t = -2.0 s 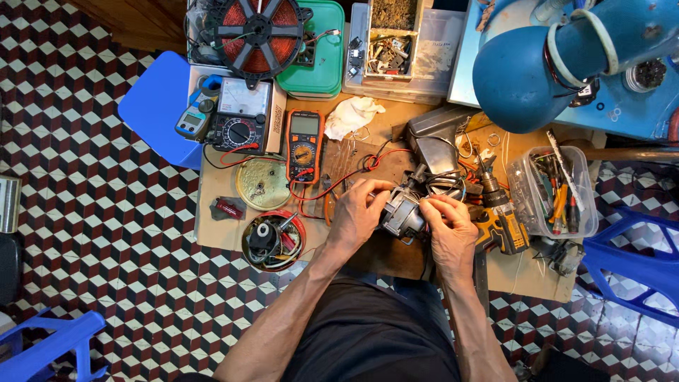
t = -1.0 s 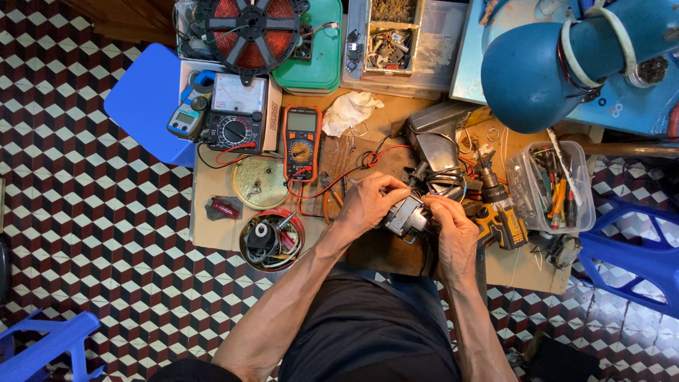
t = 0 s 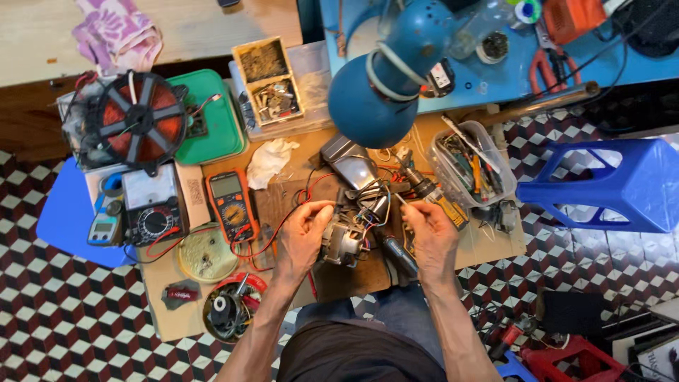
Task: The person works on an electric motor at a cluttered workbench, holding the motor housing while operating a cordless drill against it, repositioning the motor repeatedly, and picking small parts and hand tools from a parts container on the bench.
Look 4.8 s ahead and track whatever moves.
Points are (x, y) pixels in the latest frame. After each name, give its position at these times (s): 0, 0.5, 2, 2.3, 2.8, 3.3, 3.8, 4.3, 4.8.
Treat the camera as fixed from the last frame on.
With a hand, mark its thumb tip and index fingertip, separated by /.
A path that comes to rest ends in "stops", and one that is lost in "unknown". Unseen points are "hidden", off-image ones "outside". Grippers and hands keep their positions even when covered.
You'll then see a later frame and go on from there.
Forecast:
bunch of hand tools (yellow pliers, screwdriver, measuring strip): (473, 168) (466, 149) (524, 229) (516, 229) (509, 248) (493, 252) (476, 226) (469, 225) (488, 216)
left hand: (329, 212)/(332, 206) (449, 228)/(446, 218) (465, 169)/(474, 158) (456, 174)/(467, 168) (467, 179)/(464, 172) (451, 163)/(440, 160) (453, 171)/(452, 167) (460, 178)/(460, 166) (461, 179)/(463, 168)
right hand: (411, 210)/(409, 206) (471, 159)/(473, 157) (522, 232)/(517, 229) (516, 230)/(511, 227) (514, 251)/(501, 254) (494, 256)/(487, 254) (470, 223)/(474, 226) (472, 220)/(471, 232) (510, 206)/(511, 203)

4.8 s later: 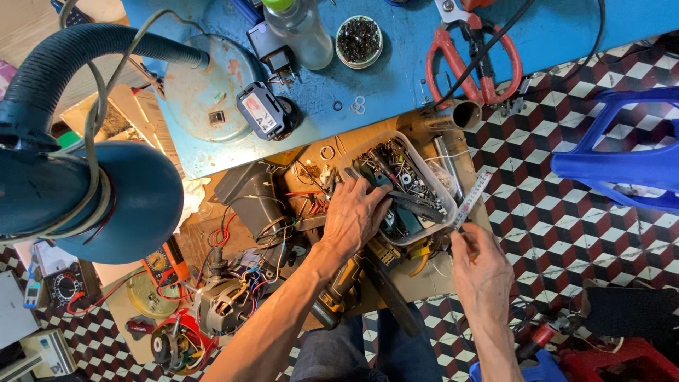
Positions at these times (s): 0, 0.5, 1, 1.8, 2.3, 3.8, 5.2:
bunch of hand tools (yellow pliers, screwdriver, measuring strip): (437, 242) (423, 252) stops
left hand: (387, 203)/(389, 188) (374, 192)/(376, 183) (399, 209)/(405, 193) (396, 220)/(394, 199) (393, 224)/(394, 200) (395, 218)/(392, 195) (400, 217)/(391, 182)
right hand: (456, 235)/(463, 228) (455, 231)/(455, 220) (442, 230)/(446, 219) (427, 187)/(430, 175) (430, 191)/(418, 183) (420, 186)/(422, 179) (440, 181)/(432, 183)

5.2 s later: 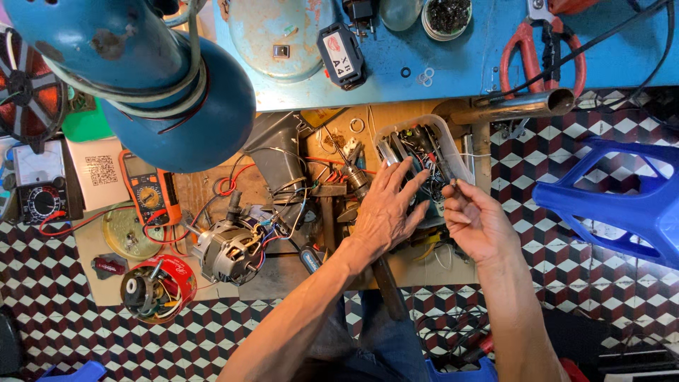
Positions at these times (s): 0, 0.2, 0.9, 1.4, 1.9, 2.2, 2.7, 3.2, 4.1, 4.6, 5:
silver electric motor: (228, 255) (228, 255) (228, 255) (228, 255) (221, 248) (234, 244) (225, 266) (221, 261) (214, 259) (229, 251) (240, 253)
left hand: (424, 205)/(424, 171) (418, 213)/(414, 185) (399, 245)/(405, 222) (256, 295)/(282, 281) (185, 239)/(194, 224) (215, 233)/(221, 226) (223, 242)/(232, 234) (223, 235)/(228, 229) (214, 235)/(218, 229) (218, 231)/(228, 226) (226, 237)/(234, 230)
right hand: (463, 180)/(454, 182) (456, 196)/(448, 192) (429, 237)/(418, 226) (265, 313)/(267, 295) (216, 253)/(219, 247) (223, 249)/(225, 242) (194, 296)/(200, 284) (187, 304)/(195, 287) (186, 302)/(198, 279) (207, 289)/(208, 274) (220, 281)/(225, 260)

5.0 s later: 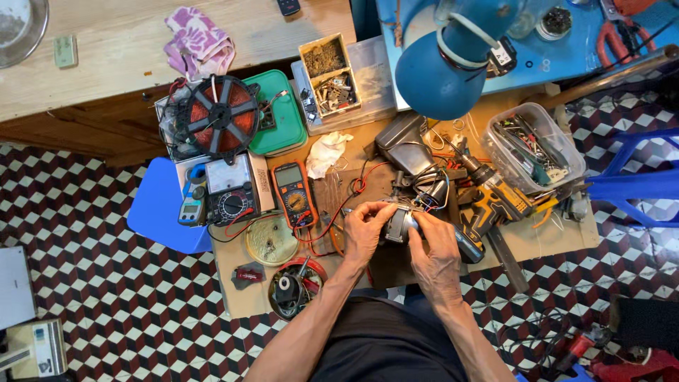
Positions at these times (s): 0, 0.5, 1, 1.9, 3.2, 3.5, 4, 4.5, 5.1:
silver electric motor: (399, 224) (400, 227) (398, 226) (398, 225) (385, 209) (385, 209) (385, 209) (402, 216) (395, 212)
yellow and black cordless drill: (492, 199) (492, 199) (492, 199) (492, 199) (491, 192) (519, 198) (600, 223) (547, 258) (521, 248)
left hand: (391, 207)/(389, 206) (396, 213)/(392, 215) (393, 219)/(393, 210) (373, 208)/(373, 207) (406, 236)/(403, 236) (355, 258)/(349, 255) (334, 180)/(327, 175) (420, 250)/(390, 191) (406, 216)/(382, 192)
right hand: (411, 231)/(416, 212) (415, 232)/(418, 217) (411, 234)/(411, 214) (460, 244)/(472, 225) (462, 193)/(460, 194) (491, 210)/(491, 207) (546, 239)/(547, 226) (519, 260)/(520, 243) (502, 255)/(491, 241)

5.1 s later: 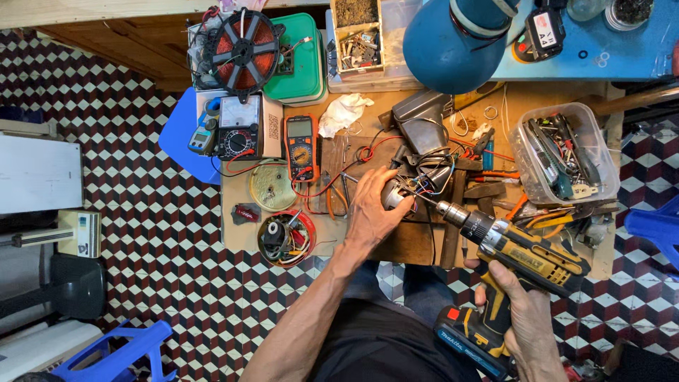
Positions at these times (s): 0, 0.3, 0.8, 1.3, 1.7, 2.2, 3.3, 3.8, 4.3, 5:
silver electric motor: (397, 194) (396, 193) (398, 196) (398, 197) (398, 196) (399, 229) (398, 237) (405, 243) (441, 247) (441, 247)
yellow and black cordless drill: (518, 265) (514, 260) (519, 248) (515, 252) (521, 249) (503, 274) (513, 277) (525, 272) (594, 321) (618, 328)
left hand: (409, 201)/(392, 171) (410, 199)/(393, 173) (410, 207)/(397, 174) (410, 206)/(398, 175) (410, 204)/(400, 174) (398, 219)/(391, 190) (395, 204)/(394, 185) (385, 193)/(390, 183) (404, 195)/(407, 189) (496, 196)/(511, 187)
right hand: (495, 267)/(491, 250) (490, 265)/(486, 248) (499, 257)/(490, 239) (486, 261)/(479, 249) (493, 254)/(489, 246) (482, 276)/(475, 276) (488, 278)/(479, 275) (505, 281)/(489, 261) (563, 315)/(541, 300) (591, 325)/(580, 305)

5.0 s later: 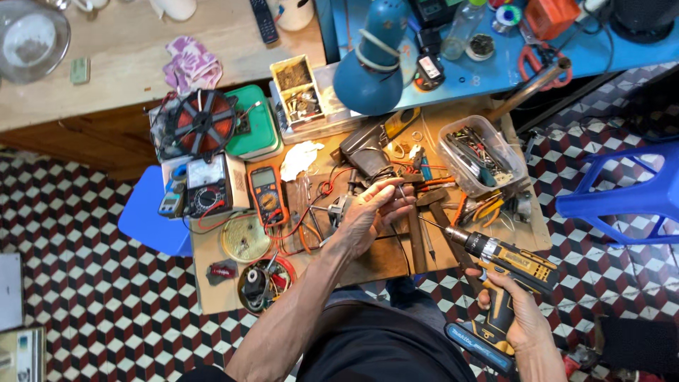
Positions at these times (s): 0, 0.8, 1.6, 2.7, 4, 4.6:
silver electric motor: (348, 212) (367, 201) hidden (395, 211) stops
yellow and black cordless drill: (511, 271) (503, 242) (547, 297) (553, 279) (571, 313) (576, 297)
left hand: (389, 187)/(401, 180) (374, 217)/(379, 205) (513, 192)/(514, 181) (304, 183)/(312, 185) (356, 179)/(350, 176) (417, 193)/(422, 190)
right hand: (493, 273)/(485, 263) (489, 252)/(481, 248) (524, 304)/(515, 295) (525, 287)/(519, 276) (537, 327)/(523, 309) (536, 303)/(528, 277)

